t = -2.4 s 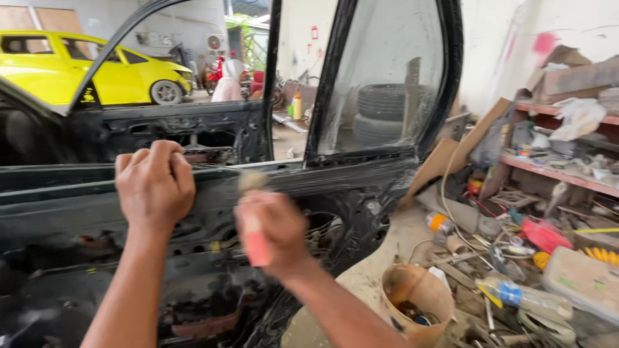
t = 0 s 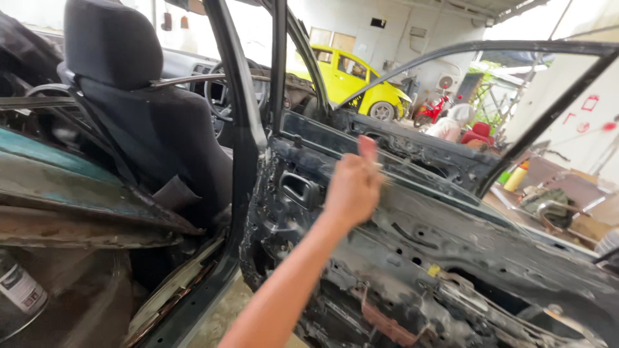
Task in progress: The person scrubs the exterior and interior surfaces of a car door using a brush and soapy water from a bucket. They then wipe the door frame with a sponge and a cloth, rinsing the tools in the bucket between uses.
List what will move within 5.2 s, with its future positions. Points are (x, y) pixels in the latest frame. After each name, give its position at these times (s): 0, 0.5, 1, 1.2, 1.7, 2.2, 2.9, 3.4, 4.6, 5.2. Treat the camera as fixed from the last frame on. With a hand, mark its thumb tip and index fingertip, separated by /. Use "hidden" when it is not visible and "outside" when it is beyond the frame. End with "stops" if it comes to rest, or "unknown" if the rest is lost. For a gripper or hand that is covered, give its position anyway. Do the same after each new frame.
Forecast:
paintbrush with red-tipped handle: (369, 162) (285, 144) (258, 125) (264, 133) (327, 160) outside outside outside outside outside
left hand: (378, 183)/(373, 180) (294, 153)/(291, 145) (274, 139)/(275, 137) (281, 146)/(281, 142) (343, 183)/(342, 174) outside outside outside outside outside

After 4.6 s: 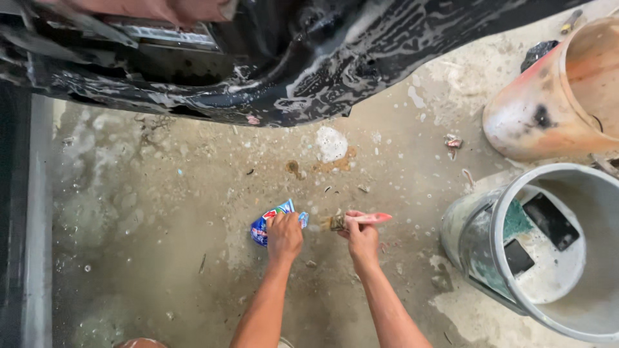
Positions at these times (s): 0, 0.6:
paintbrush with red-tipped handle: (356, 220) (332, 205)
right hand: (349, 224)/(350, 218) (323, 212)/(325, 206)

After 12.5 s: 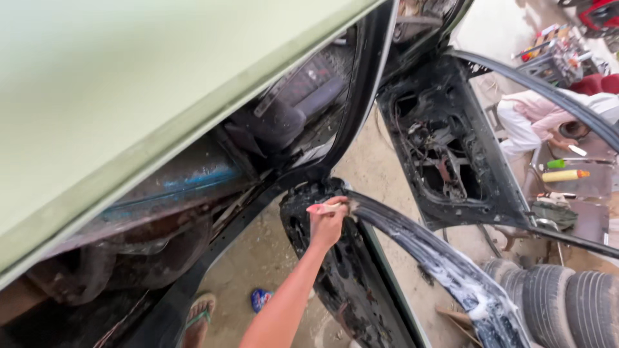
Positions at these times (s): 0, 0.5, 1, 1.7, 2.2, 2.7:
paintbrush with red-tipped handle: (331, 208) (331, 218) (352, 321) (467, 296) (409, 259) (421, 256)
left hand: (347, 212)/(348, 205) (347, 218)/(345, 209) (362, 323)/(370, 312) outside outside outside

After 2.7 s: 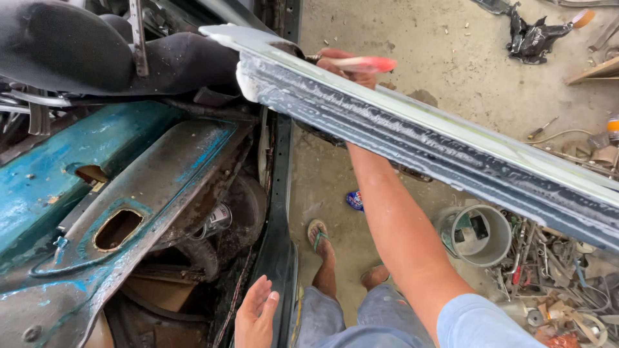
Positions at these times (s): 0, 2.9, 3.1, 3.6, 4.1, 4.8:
paintbrush with red-tipped handle: (353, 64) outside outside outside outside outside
left hand: (275, 295)/(267, 283) (590, 295)/(571, 269) (594, 302)/(607, 269) outside outside outside
right hand: (332, 71)/(326, 61) (552, 251)/(530, 259) (589, 274)/(574, 269) outside outside outside

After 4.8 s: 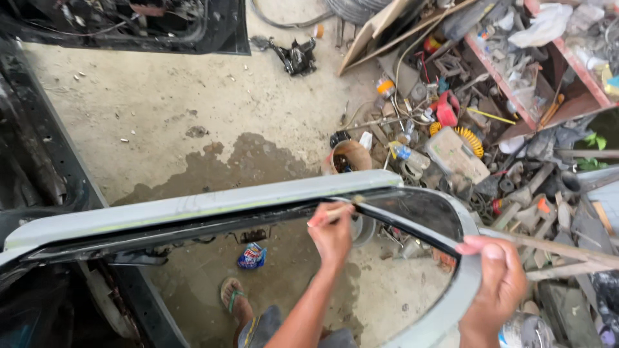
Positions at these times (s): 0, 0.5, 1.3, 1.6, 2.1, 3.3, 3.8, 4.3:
paintbrush with red-tipped handle: (335, 213) (391, 266) (367, 212) (374, 200) (374, 200) (374, 200) (374, 200) hidden
wet beige cloth: hidden hidden hidden (357, 234) (358, 219) stops
left hand: (351, 215)/(349, 216) (364, 267)/(359, 269) (345, 228)/(341, 227) (350, 230)/(344, 224) (348, 225)/(343, 223) (340, 244)/(337, 243) stops
right hand: (497, 256)/(472, 252) (481, 266)/(478, 261) (346, 234)/(347, 234) (341, 228)/(344, 229) (350, 236)/(346, 236) (356, 235)/(355, 232) (348, 235)/(347, 243) (359, 223)/(353, 225)

